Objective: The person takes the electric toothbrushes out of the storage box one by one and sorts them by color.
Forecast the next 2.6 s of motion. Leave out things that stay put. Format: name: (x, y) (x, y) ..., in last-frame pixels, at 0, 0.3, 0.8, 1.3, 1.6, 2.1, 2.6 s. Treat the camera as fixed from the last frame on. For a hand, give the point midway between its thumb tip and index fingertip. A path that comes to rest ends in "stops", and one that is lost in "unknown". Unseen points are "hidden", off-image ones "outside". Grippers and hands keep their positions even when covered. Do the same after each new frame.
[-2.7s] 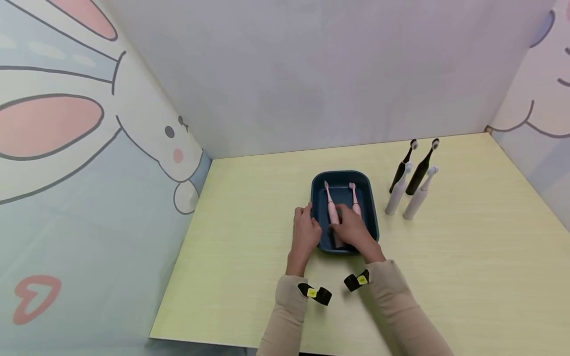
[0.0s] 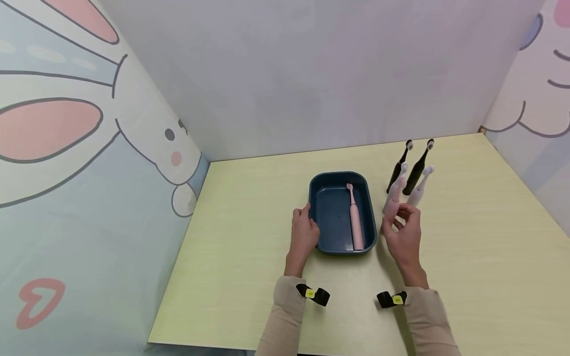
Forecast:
right hand: (396, 212) (395, 213) (395, 217) (394, 218) (396, 217) (409, 224) (368, 222)

